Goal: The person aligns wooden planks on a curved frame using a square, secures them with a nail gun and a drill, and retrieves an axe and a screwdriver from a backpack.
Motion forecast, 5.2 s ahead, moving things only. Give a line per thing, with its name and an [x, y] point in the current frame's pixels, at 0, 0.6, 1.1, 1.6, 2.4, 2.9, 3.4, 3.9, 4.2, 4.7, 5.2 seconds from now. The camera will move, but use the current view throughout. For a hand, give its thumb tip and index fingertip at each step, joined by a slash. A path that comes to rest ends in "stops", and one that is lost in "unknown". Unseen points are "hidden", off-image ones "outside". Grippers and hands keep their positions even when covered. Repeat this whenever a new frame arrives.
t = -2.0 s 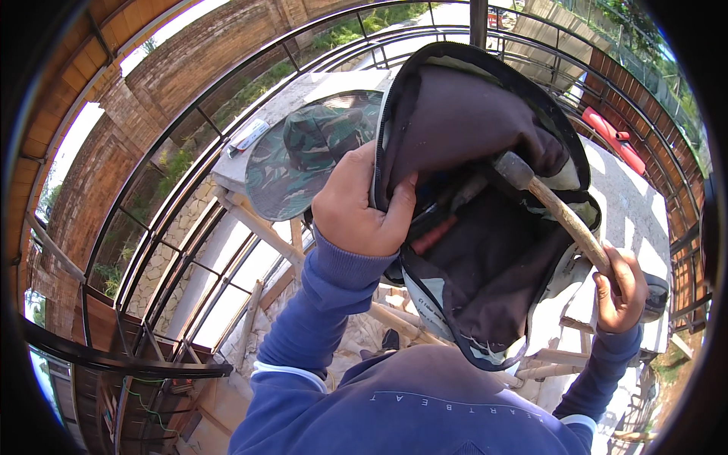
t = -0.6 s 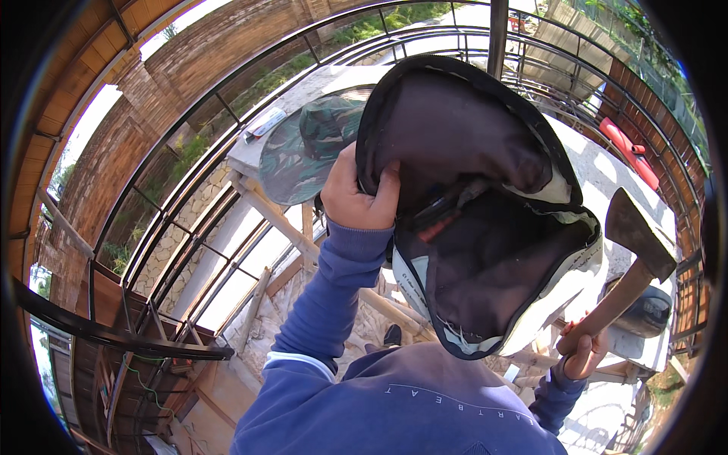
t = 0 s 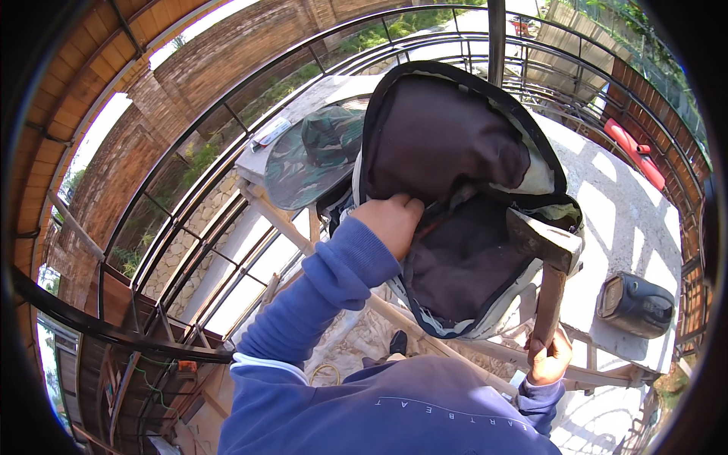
axe with wooden handle: [552, 279] [537, 271] [537, 270] [548, 274] [498, 294] [226, 286] [175, 327] [163, 344] [150, 362] [135, 355] [136, 343]
yellow-handled screwdriver: hidden hidden hidden hidden [278, 297] [243, 361] [195, 382] [171, 392] [159, 398] [128, 362] [128, 355]
grey and black backpack: [464, 202] [448, 210] [446, 206] [440, 199] [467, 174] [467, 174] hidden hidden hidden hidden hidden
left hand: [407, 227]/[416, 218] [390, 221]/[386, 222] [387, 221]/[386, 220] [364, 210]/[365, 197] [231, 325]/[227, 314] [237, 385]/[235, 378] [210, 383]/[215, 380] [176, 397]/[177, 392] [163, 403]/[164, 399] [131, 369]/[131, 365] [131, 361]/[131, 360]
right hand: [533, 342]/[535, 337] [525, 338]/[526, 335] [525, 334]/[527, 326] [533, 332]/[531, 329] [428, 354]/[438, 333] [237, 327]/[237, 317] [188, 345]/[187, 342] [173, 348]/[173, 345] [155, 365]/[157, 361] [139, 364]/[141, 361] [139, 354]/[141, 350]

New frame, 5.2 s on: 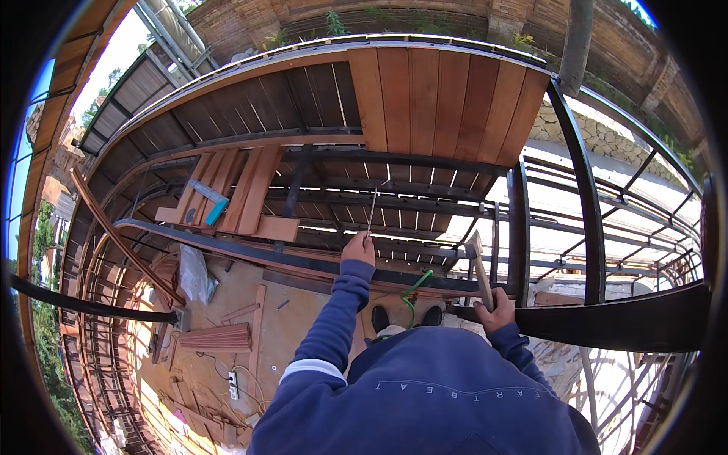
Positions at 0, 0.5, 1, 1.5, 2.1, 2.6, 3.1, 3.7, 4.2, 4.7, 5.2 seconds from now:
axe with wooden handle: [480, 271] [491, 248] [488, 244] [478, 256] [451, 195] [433, 242] [433, 246] [430, 233] [430, 231] [454, 242] [466, 242]
yellow-handled screwdriver: [370, 221] [387, 223] [410, 188] [408, 187] [409, 185] [410, 184] [410, 185] [411, 183] stops
left hand: [369, 238]/[368, 233] [381, 240]/[382, 239] [406, 196]/[412, 200] [404, 193]/[410, 198] [408, 187]/[415, 192] [411, 185]/[416, 190] [411, 184]/[416, 190] [411, 181]/[416, 188] [411, 181]/[416, 186] [405, 184]/[410, 188] [405, 184]/[412, 189]
right hand: [476, 304]/[487, 299] [479, 278]/[486, 279] [476, 279]/[484, 279] [472, 279]/[480, 278] [460, 213]/[465, 204] [452, 241]/[451, 231] [447, 244]/[449, 233] [445, 243]/[447, 233] [446, 241]/[449, 231] [464, 249]/[469, 244] [471, 249]/[477, 248]

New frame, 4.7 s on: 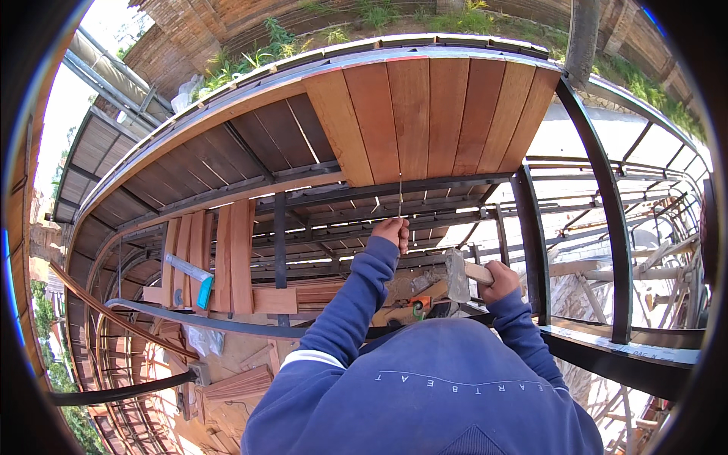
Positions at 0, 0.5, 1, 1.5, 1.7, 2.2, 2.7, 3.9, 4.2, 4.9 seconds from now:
axe with wooden handle: [470, 273] [482, 269] [490, 266] [479, 270] [474, 274] [466, 287] [462, 279] [459, 264] [470, 266] [499, 260]
yellow-handled screwdriver: [400, 210] [405, 207] [435, 216] [431, 212] [431, 211] [431, 209] [432, 211] [431, 205] [430, 204] [464, 219]
left hand: [402, 216]/[409, 219] [403, 216]/[412, 221] [436, 224]/[444, 230] [431, 217]/[438, 221] [430, 216]/[437, 221] [431, 212]/[438, 217] [431, 209]/[438, 214] [430, 205]/[438, 210] [432, 206]/[439, 212] [459, 227]/[466, 233]
right hand: [482, 279]/[486, 272] [489, 277]/[495, 274] [493, 272]/[498, 269] [487, 276]/[492, 271] [483, 281]/[488, 272] [477, 283]/[481, 275] [474, 278]/[478, 271] [473, 274]/[479, 270] [479, 275]/[483, 270] [503, 268]/[508, 269]

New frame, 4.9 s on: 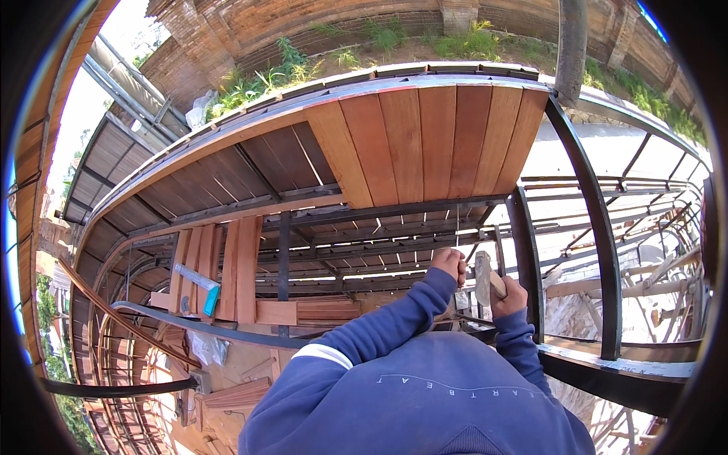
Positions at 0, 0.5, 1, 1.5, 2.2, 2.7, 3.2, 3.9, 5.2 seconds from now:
axe with wooden handle: [490, 279] [483, 281] [470, 302] [470, 296] [488, 290] [488, 285] [485, 287] [480, 285] [500, 285]
yellow-handled screwdriver: [457, 240] [447, 229] [449, 226] [449, 227] [463, 233] [470, 227] [468, 225] [470, 225] [471, 247]
left hand: [452, 247]/[459, 254] [445, 232]/[452, 238] [448, 226]/[455, 231] [448, 223]/[455, 229] [459, 238]/[465, 245] [467, 227]/[474, 233] [466, 225]/[473, 231] [469, 217]/[476, 223] [465, 257]/[470, 266]
right hand: [494, 287]/[499, 288] [487, 287]/[492, 287] [478, 296]/[483, 292] [476, 294]/[482, 291] [487, 292]/[492, 290] [484, 291]/[489, 292] [482, 292]/[488, 292] [482, 289]/[487, 287] [491, 283]/[496, 287]

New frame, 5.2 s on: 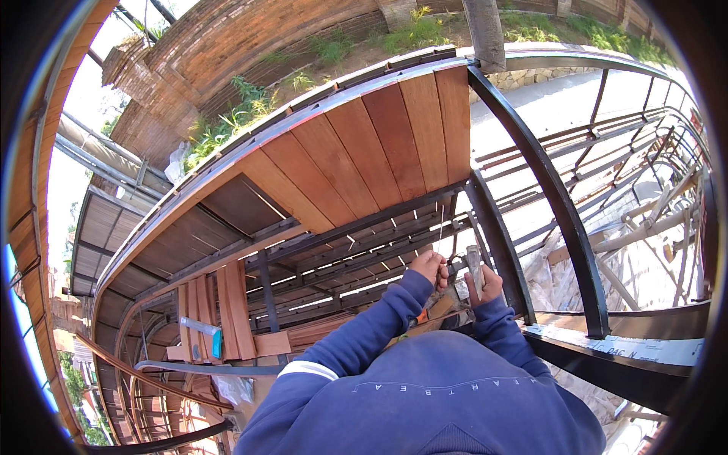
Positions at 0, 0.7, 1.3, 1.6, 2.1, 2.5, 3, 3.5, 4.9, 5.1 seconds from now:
axe with wooden handle: [477, 274] [471, 248] [460, 289] [453, 297] [453, 330] [470, 363] [534, 368] [518, 371] [295, 170] [292, 174]
yellow-handled screwdriver: [440, 242] [312, 317] [325, 311] [320, 310] [319, 309] [309, 320] [427, 350] [427, 350] hidden hidden
left hand: [436, 254]/[443, 262] [321, 331]/[321, 329] [332, 330]/[332, 328] [330, 326]/[331, 327] [329, 326]/[330, 327] [326, 331]/[332, 333] [438, 364]/[447, 359] [437, 362]/[445, 359] unknown
right hand: [467, 274]/[473, 278] [443, 265]/[447, 261] [453, 313]/[452, 303] [449, 323]/[451, 316] [458, 361]/[461, 346] [479, 382]/[484, 371] [537, 389]/[543, 382] [524, 390]/[532, 380] [284, 168]/[288, 161] [283, 171]/[288, 166]

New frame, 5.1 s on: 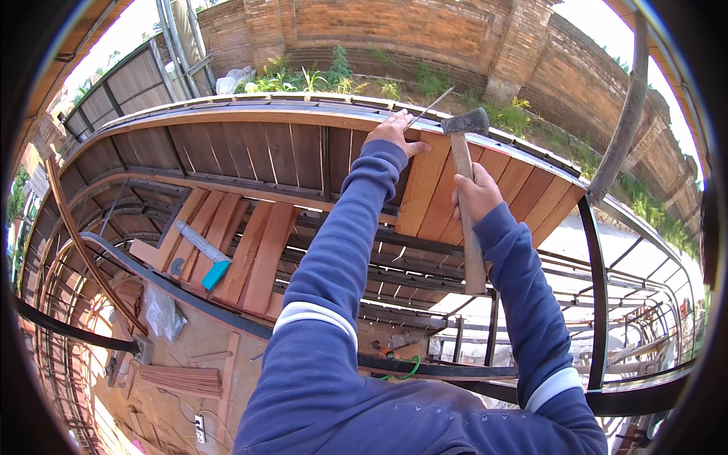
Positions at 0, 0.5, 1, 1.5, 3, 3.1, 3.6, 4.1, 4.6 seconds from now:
axe with wooden handle: [464, 180] [486, 189] [502, 338] [490, 393] hidden hidden hidden hidden [457, 446]
yellow-handled screwdriver: hidden [420, 112] [417, 111] [453, 166] [491, 451] [495, 454] [494, 451] [451, 441] [402, 423]
right hand: [462, 173]/[461, 170] [480, 193]/[482, 185] [497, 360]/[504, 348] [484, 411]/[493, 400] outside outside outside/[489, 454] outside/[474, 453] outside

